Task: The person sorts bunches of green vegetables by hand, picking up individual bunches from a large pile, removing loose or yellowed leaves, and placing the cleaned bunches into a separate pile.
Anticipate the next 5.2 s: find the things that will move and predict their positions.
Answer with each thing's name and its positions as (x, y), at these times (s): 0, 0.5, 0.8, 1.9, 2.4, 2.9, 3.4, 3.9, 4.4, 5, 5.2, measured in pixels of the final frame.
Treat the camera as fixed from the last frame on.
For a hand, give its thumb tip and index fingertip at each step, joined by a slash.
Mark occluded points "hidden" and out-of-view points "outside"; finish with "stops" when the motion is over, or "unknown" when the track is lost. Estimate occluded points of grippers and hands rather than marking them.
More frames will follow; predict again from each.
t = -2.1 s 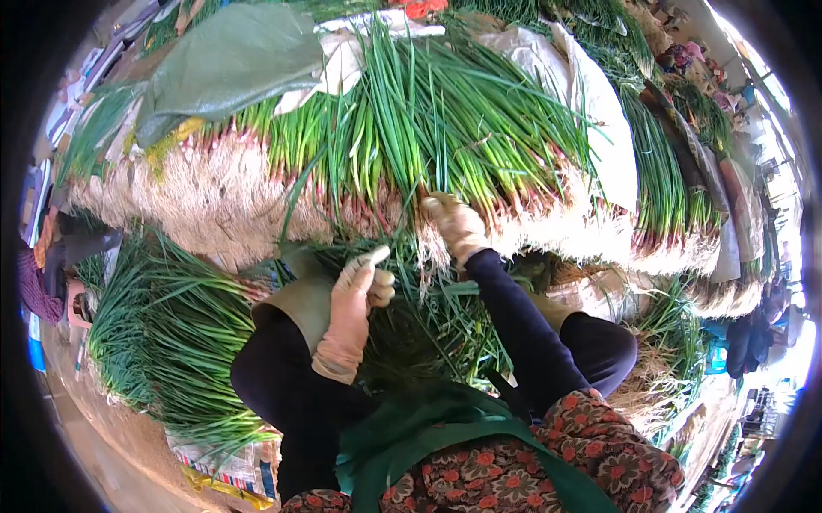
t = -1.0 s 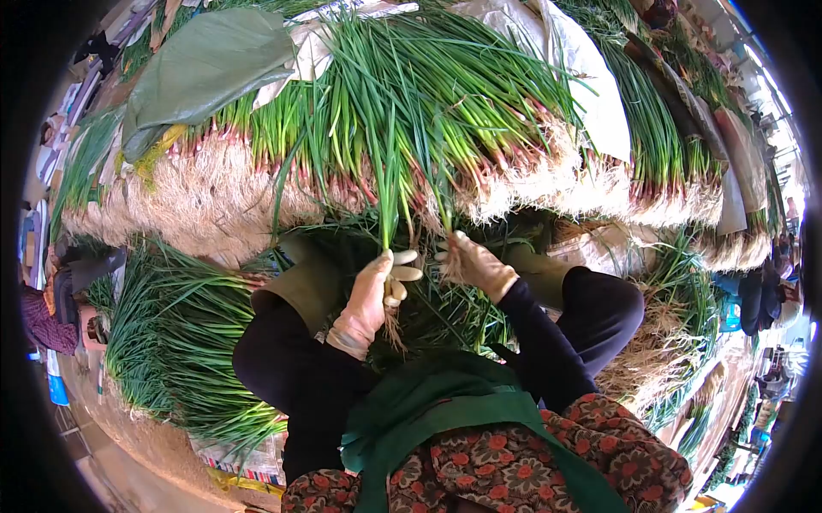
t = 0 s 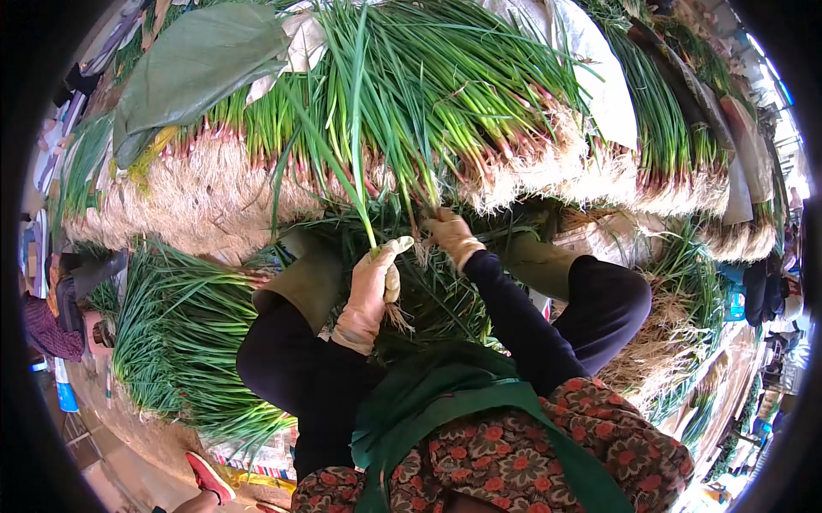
bunch of green onions: (360, 199) (329, 200) (346, 197) (317, 196) (360, 210) (359, 212) (350, 210) (368, 204) (361, 207) (341, 204) (340, 196)
left hand: (389, 245)/(405, 244) (358, 236)/(373, 233) (376, 235)/(389, 228) (367, 233)/(392, 232) (389, 241)/(402, 237) (390, 241)/(408, 245) (381, 240)/(394, 236) (408, 252)/(407, 252) (406, 256)/(406, 255) (385, 248)/(397, 249) (379, 242)/(393, 239)
right hand: (424, 215)/(419, 216) (429, 235)/(424, 240) (423, 194)/(428, 196) (454, 313)/(460, 306) (415, 273)/(414, 270) (400, 226)/(397, 232) (421, 211)/(426, 201) (425, 255)/(419, 252) (433, 234)/(429, 224) (411, 190)/(416, 183) (409, 176)/(423, 173)

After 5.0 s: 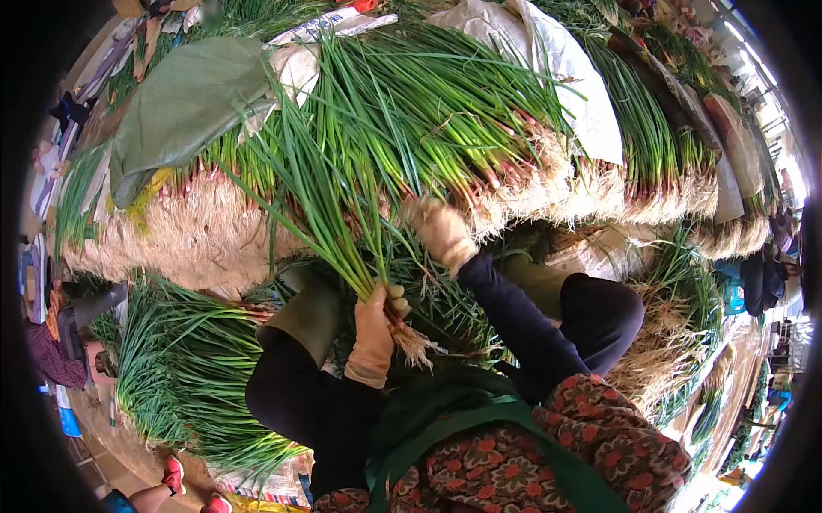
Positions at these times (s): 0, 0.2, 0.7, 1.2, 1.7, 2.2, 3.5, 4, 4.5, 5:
bunch of green onions: (337, 244) (335, 236) (336, 253) (339, 252) (333, 250) (330, 229) (376, 255) (335, 250) (330, 243) (330, 237)
left hand: (381, 285)/(393, 284) (374, 279)/(388, 275) (381, 284)/(383, 277) (386, 283)/(386, 280) (379, 280)/(380, 273) (391, 280)/(391, 276) (421, 303)/(432, 310) (365, 290)/(387, 277) (380, 276)/(392, 267) (395, 278)/(398, 266)
right hand: (403, 226)/(407, 219) (400, 212)/(414, 208) (451, 252)/(445, 251) (416, 253)/(413, 247) (402, 281)/(408, 269) (388, 228)/(391, 215) (416, 288)/(415, 282) (442, 279)/(441, 271) (396, 237)/(394, 222) (437, 235)/(434, 223)

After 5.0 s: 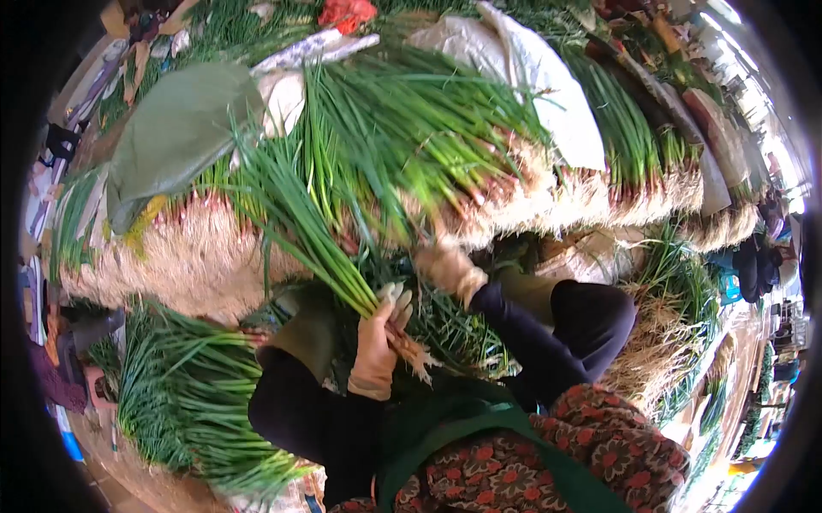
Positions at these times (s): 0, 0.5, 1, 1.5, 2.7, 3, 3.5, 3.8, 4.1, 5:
bunch of green onions: (324, 260) (367, 267) (346, 277) (335, 271) (320, 262) (321, 268) (333, 271) (346, 253) (368, 256) (374, 303)
single green onion: hidden hidden hidden hidden hidden hidden (386, 262) (601, 184) (725, 316) hidden
left hand: (388, 297)/(390, 285) (419, 325)/(430, 326) (383, 323)/(387, 333) (377, 303)/(385, 297) (354, 295)/(359, 283) (365, 294)/(372, 289) (364, 297)/(373, 296) (383, 301)/(397, 303) (394, 311)/(408, 308) (407, 348)/(415, 370)
right hand: (427, 253)/(423, 241) (409, 296)/(398, 285) (444, 261)/(439, 253) (440, 235)/(439, 229) (417, 263)/(410, 263) (386, 275)/(394, 267) (396, 308)/(399, 297) (618, 233)/(612, 229) (694, 340)/(707, 338) (462, 297)/(468, 301)

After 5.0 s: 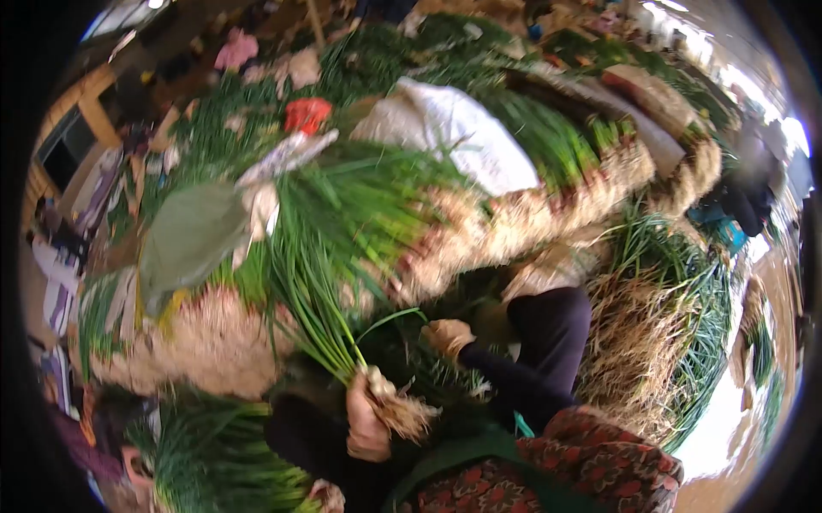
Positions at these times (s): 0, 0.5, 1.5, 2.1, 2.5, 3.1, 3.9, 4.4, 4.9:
bunch of green onions: (327, 333) (311, 317) (329, 312) (319, 311) (290, 309) (329, 319) (337, 327) (322, 325) (312, 324)
left hand: (359, 365)/(369, 382) (353, 339)/(359, 341) (371, 342)/(379, 343) (357, 338)/(367, 327) (334, 340)/(337, 333) (374, 342)/(382, 339) (372, 349)/(380, 351) (357, 345)/(367, 335) (351, 338)/(359, 334)
right hand: (424, 332)/(433, 335) (389, 284)/(391, 274) (364, 314)/(365, 326) (402, 261)/(406, 254) (396, 326)/(397, 316) (395, 347)/(391, 340) (369, 328)/(369, 340) (411, 337)/(413, 331) (400, 319)/(396, 310)

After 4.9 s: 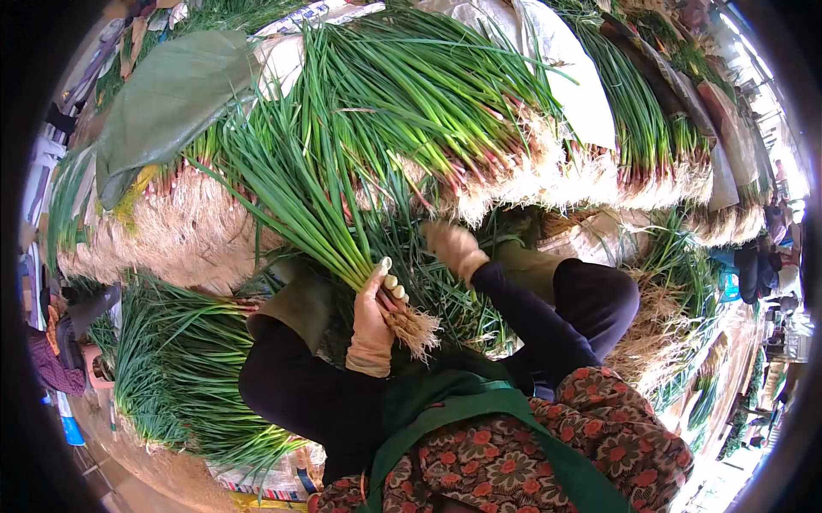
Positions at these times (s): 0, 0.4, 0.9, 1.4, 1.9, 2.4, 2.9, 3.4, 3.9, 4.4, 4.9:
bunch of green onions: (327, 237) (329, 239) (337, 237) (356, 242) (362, 238) (362, 244) (365, 245) (354, 238) (352, 245) (366, 233) (365, 247)
left hand: (380, 268)/(390, 262) (382, 271)/(394, 259) (393, 273)/(408, 265) (397, 284)/(409, 285) (401, 274)/(421, 266) (411, 282)/(420, 290) (411, 283)/(426, 285) (392, 279)/(406, 272) (392, 280)/(409, 270) (405, 276)/(419, 268) (407, 277)/(420, 273)
right hand: (430, 242)/(426, 229) (441, 315)/(442, 312) (436, 235)/(446, 224) (400, 254)/(394, 266) (447, 210)/(457, 206) (410, 253)/(408, 263) (412, 250)/(412, 264) (491, 182)/(503, 179) (468, 211)/(468, 210) (444, 307)/(437, 299) (444, 239)/(434, 244)

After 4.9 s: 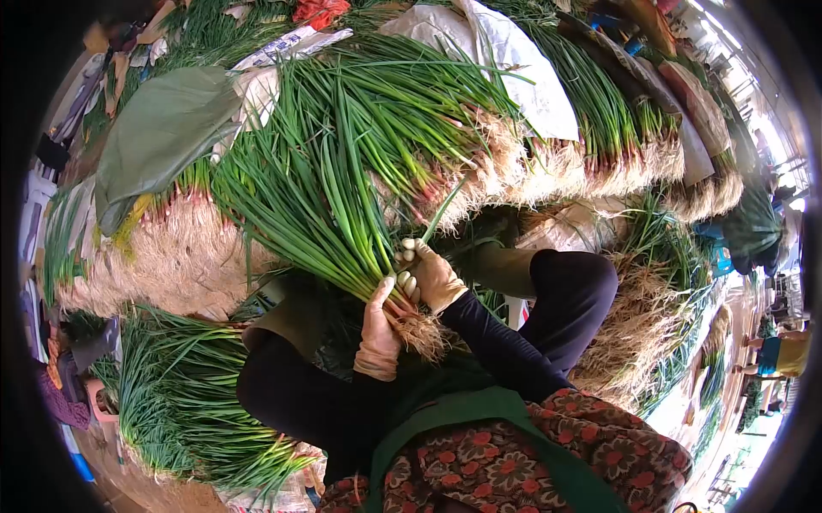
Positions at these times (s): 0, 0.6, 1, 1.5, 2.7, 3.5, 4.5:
bunch of green onions: (344, 254) (332, 245) (335, 249) (335, 247) (325, 250) (337, 251) (313, 258)
left hand: (384, 277)/(396, 273) (373, 278)/(387, 270) (377, 274)/(389, 268) (372, 280)/(388, 274) (374, 275)/(391, 263) (365, 281)/(391, 284) (333, 309)/(359, 296)
right hand: (417, 241)/(408, 247) (413, 218)/(421, 213) (410, 286)/(404, 274) (387, 224)/(374, 244) (426, 287)/(424, 276) (381, 242)/(374, 254) (423, 328)/(426, 325)

